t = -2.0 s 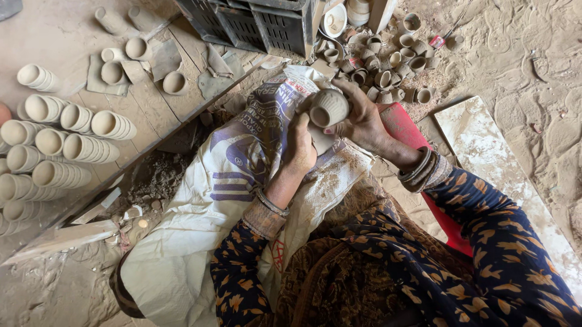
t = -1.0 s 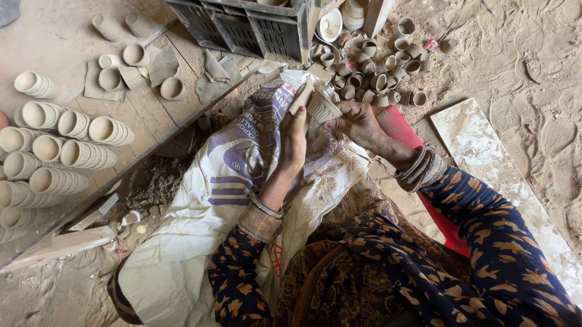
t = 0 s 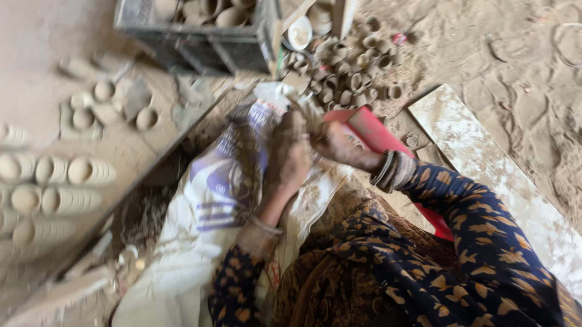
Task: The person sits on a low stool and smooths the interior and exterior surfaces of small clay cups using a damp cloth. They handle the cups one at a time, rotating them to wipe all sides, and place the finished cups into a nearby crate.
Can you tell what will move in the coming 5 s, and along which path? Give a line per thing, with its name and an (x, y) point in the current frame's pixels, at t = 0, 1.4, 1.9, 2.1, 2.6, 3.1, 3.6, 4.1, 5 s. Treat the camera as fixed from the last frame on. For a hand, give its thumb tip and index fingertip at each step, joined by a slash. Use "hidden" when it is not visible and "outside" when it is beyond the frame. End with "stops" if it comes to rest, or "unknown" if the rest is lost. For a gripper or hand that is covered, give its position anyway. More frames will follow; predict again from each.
small ribbed clay cup: (311, 123) (301, 134) (295, 146) (277, 150) (278, 153) (294, 145) (285, 152) (287, 143) (281, 143)
clay-stained beige wiping cloth: (298, 114) (290, 134) (276, 133) (270, 129) (264, 130) (280, 138) (269, 139) (275, 147) (264, 142)
left hand: (301, 135)/(289, 113) (302, 152)/(288, 124) (272, 140)/(283, 139) (248, 134)/(269, 132) (256, 131)/(286, 131) (274, 147)/(267, 124) (266, 148)/(281, 146) (279, 156)/(266, 134) (257, 154)/(270, 130)
right hand: (311, 147)/(305, 136) (295, 143)/(298, 142) (286, 166)/(287, 166) (281, 177)/(272, 159) (284, 178)/(278, 167) (290, 158)/(287, 151) (285, 169)/(277, 145) (282, 162)/(280, 151) (281, 164)/(278, 154)

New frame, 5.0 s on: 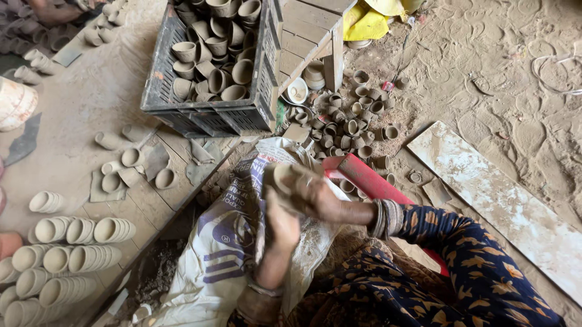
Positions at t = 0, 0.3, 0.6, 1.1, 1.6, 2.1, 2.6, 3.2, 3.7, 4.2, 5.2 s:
small ribbed clay cup: (288, 180) (285, 189) (285, 189) (295, 182) (278, 192) (283, 197) (302, 177) (329, 167) (324, 164) (320, 159) (290, 178)
clay-stained beige wiping cloth: (272, 180) (270, 170) (272, 170) (274, 176) (273, 168) (271, 172) (277, 171) (274, 166) (340, 192) (281, 162) hidden
left hand: (266, 191)/(277, 169) (258, 175)/(290, 164) (266, 175)/(293, 164) (263, 183)/(262, 161) (255, 174)/(277, 164) (257, 177)/(281, 163) (261, 179)/(268, 159) (279, 188)/(278, 158) (329, 178)/(328, 153) (278, 175)/(281, 155) (155, 164)/(165, 143)
right hand: (289, 199)/(286, 190) (298, 213)/(292, 206) (293, 209)/(290, 202) (293, 198)/(292, 192) (291, 211)/(283, 205) (298, 214)/(285, 207) (320, 167)/(305, 165) (326, 140)/(315, 151) (324, 175)/(319, 162) (327, 134)/(319, 145) (297, 199)/(298, 151)

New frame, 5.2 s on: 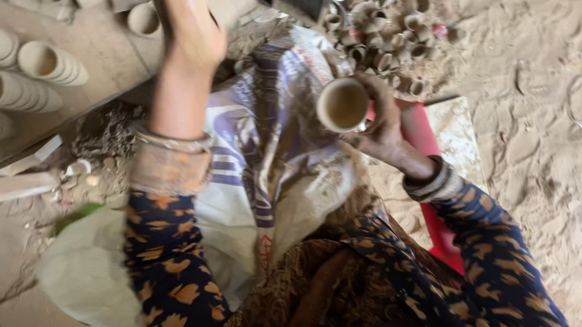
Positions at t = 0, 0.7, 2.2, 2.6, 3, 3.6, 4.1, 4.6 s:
small ribbed clay cup: (344, 105) (177, 92) (111, 94) stops
small ribbed clay cup: (145, 20) (145, 20) (204, 56) (197, 55) (196, 52) (229, 51) (203, 54) (194, 13)
clay-stained beige wiping cloth: hidden (8, 161) (127, 122) (141, 126) (148, 127) (153, 119) (164, 124) (175, 147)
left hand: (186, 4)/outside outside (124, 136)/(99, 117) (146, 145)/(114, 121) (140, 147)/(123, 121) (155, 131)/(129, 108) (137, 124)/(155, 118) (160, 166)/(156, 142)
right hand: (334, 132)/(363, 77) (210, 106)/(198, 91) (232, 55)/(222, 72) (226, 53)/(221, 70) (228, 50)/(218, 69) (248, 52)/(231, 78) (234, 49)/(220, 61) (203, 33)/(210, 2)

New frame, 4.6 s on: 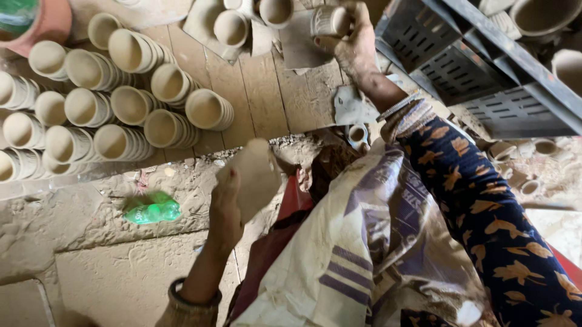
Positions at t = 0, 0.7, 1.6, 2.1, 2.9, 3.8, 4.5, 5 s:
small ribbed clay cup: (329, 22) hidden hidden outside stops
small ribbed clay cup: (276, 10) (276, 10) (346, 82) (442, 136) hidden (444, 196) (457, 189) (467, 214)
clay-stained beige wiping cloth: (255, 178) (247, 193) (264, 188) (333, 146) (480, 272) (426, 147) (444, 181) (535, 292)
left hand: (232, 195)/(236, 168) (228, 188)/(246, 185) (247, 182)/(263, 178) (321, 158)/(331, 140) (514, 236)/(550, 201) (442, 143)/(458, 119) (455, 159)/(467, 135) (532, 255)/(576, 239)
right hand: (318, 40)/(342, 5) (316, 14)/outside (374, 79)/(344, 94) (478, 107)/(421, 123) (451, 181)/(422, 156) (447, 195)/(429, 163) (461, 188)/(450, 153) (446, 205)/(430, 184)

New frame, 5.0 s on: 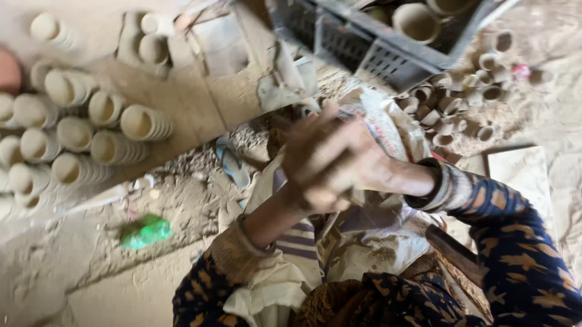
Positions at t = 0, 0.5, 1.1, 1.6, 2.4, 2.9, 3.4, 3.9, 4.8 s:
small ribbed clay cup: (333, 157) (333, 177) (317, 154) (317, 162) (324, 152) (311, 170) (357, 110) (352, 123) (349, 127)
clay-stained beige wiping cloth: (350, 193) (333, 164) (310, 130) (314, 122) (308, 138) (317, 128) (271, 104) (347, 155) (316, 131)
left hand: (349, 168)/(360, 145) (334, 181)/(322, 118) (300, 127)/(313, 101) (318, 143)/(321, 96) (309, 122)/(328, 105) (298, 111)/(324, 108) (252, 93)/(269, 78) (357, 148)/(352, 129) (359, 135)/(358, 127)
right hand: (327, 156)/(325, 145) (323, 174)/(312, 157) (315, 162)/(312, 131) (318, 164)/(322, 140) (326, 162)/(318, 124) (309, 181)/(309, 157) (364, 105)/(336, 106) (359, 106)/(344, 100) (339, 107)/(338, 105)

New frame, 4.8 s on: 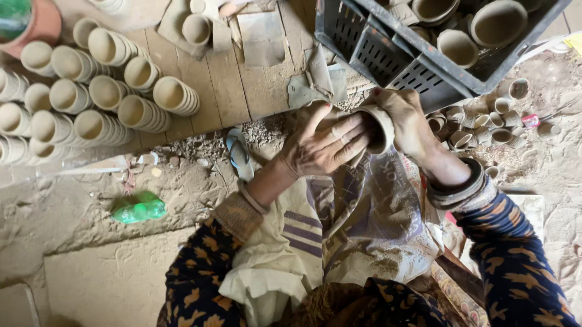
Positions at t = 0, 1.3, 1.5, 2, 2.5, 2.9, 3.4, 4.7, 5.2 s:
small ribbed clay cup: (375, 129) (405, 130) (371, 121) (361, 116) (384, 126) (374, 127) (404, 130) (385, 123) (383, 125)
clay-stained beige wiping cloth: (344, 127) (373, 162) (372, 154) (333, 115) (380, 158) (370, 162) (376, 159) stops
left hand: (385, 137)/(387, 129) (378, 178)/(388, 176) (382, 150)/(381, 129) (375, 141)/(374, 125) (375, 153)/(375, 135) (376, 149)/(374, 129) (381, 181)/(387, 180) (378, 163)/(382, 139) (381, 165)/(384, 135)
right hand: (369, 108)/(366, 107) (407, 138)/(394, 102) (386, 89)/(353, 105) (375, 90)/(352, 108) (396, 114)/(378, 93) (383, 112)/(361, 103) (409, 127)/(402, 98) (406, 105)/(375, 97) (401, 107)/(370, 100)

